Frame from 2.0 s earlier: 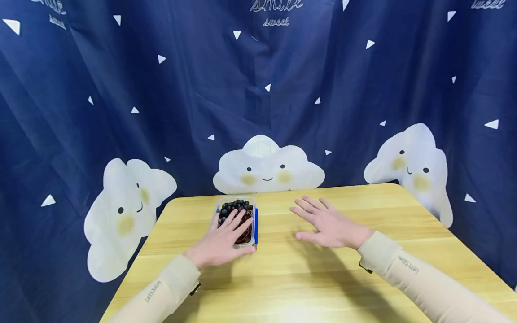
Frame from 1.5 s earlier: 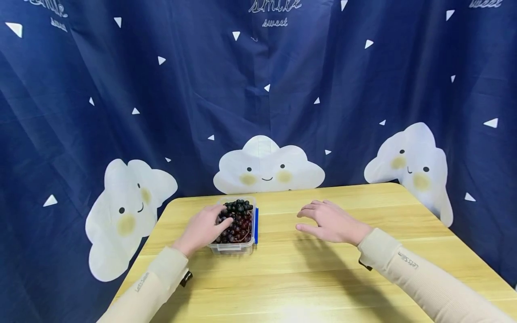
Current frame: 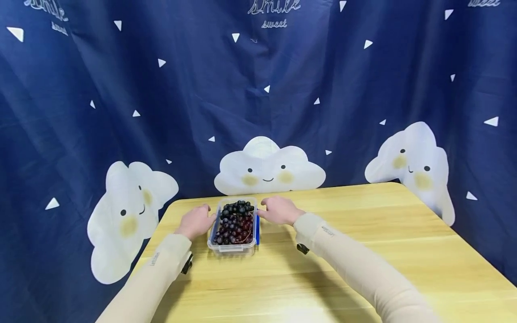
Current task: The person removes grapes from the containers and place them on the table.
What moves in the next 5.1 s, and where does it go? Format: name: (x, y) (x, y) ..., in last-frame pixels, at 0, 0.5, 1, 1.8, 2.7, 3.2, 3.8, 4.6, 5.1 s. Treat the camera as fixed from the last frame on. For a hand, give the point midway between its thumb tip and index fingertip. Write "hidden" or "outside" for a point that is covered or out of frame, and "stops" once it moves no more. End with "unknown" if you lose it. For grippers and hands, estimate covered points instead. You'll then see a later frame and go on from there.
clear plastic container with blue clip: (234, 225) (234, 225) (235, 225) (235, 225) (236, 226) (240, 227) (246, 231) (250, 235) (249, 234)
bunch of black grapes: (237, 209) (237, 210) (237, 209) (236, 209) (238, 209) (241, 211) (247, 213) stops
left hand: (210, 214) (214, 217) (214, 217) (214, 217) (214, 218) (218, 221) (223, 223) (227, 226) (227, 227)
right hand: (257, 210) (255, 217) (254, 223) (253, 223) (254, 223) (258, 225) (266, 227) (270, 231) (269, 231)

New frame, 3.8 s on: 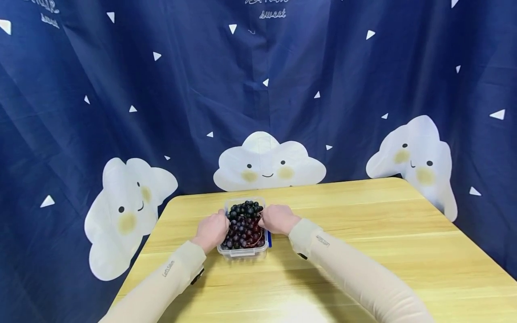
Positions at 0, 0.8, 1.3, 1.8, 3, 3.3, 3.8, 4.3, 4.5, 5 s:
right hand: (265, 224) (269, 228) (268, 228) (269, 225) (251, 206) (247, 206) (241, 210) (241, 212) (240, 211) (245, 215)

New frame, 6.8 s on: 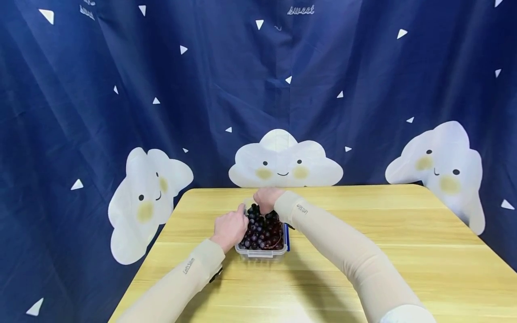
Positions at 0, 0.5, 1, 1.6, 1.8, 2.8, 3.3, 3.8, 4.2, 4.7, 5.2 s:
bunch of black grapes: (257, 213) (258, 213) (257, 214) (261, 213) (262, 211) (265, 205) (268, 200) (273, 197) (284, 196) (300, 195) (313, 197)
right hand: (262, 208) (260, 207) (261, 211) (257, 208) (257, 207) (260, 201) (261, 195) (268, 191) (278, 188) (295, 188) (311, 190)

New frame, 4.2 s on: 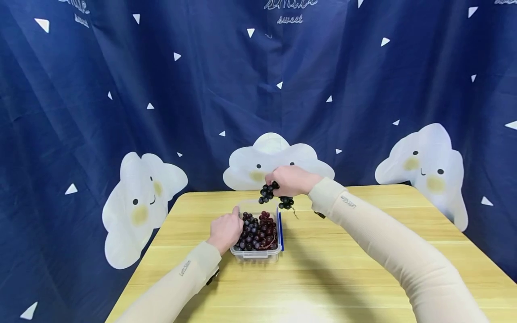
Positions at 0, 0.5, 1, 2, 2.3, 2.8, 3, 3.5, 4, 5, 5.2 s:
bunch of black grapes: (276, 196) (291, 196) (305, 197) (315, 211) stops
right hand: (271, 190) (287, 189) (302, 191) (311, 205) (310, 208) (310, 209) (310, 209) (311, 207) (319, 206) stops

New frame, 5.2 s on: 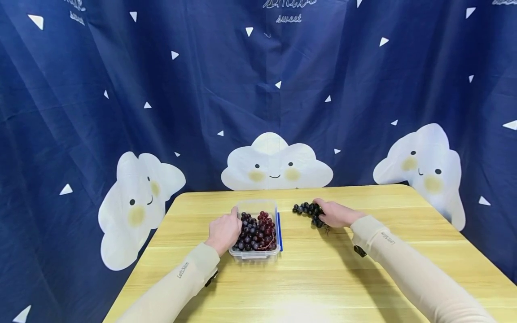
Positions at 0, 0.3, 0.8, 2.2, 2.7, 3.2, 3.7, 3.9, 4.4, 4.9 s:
bunch of black grapes: (311, 213) (311, 214) (306, 219) (296, 225) stops
right hand: (316, 209) (315, 210) (307, 216) (299, 221) (292, 211) (286, 220) (291, 216) (294, 217) (289, 217) (287, 224)

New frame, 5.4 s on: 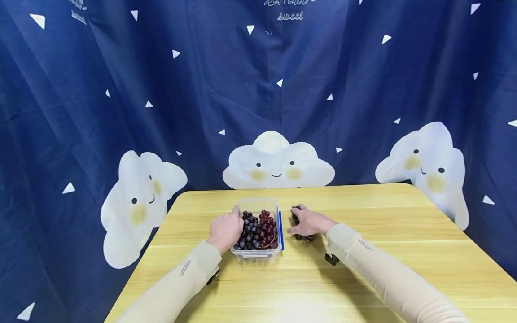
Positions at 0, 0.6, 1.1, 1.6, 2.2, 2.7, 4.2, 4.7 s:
right hand: (289, 221) (297, 213) (298, 216) (296, 213) (291, 216) (292, 215) (288, 204) (277, 202)

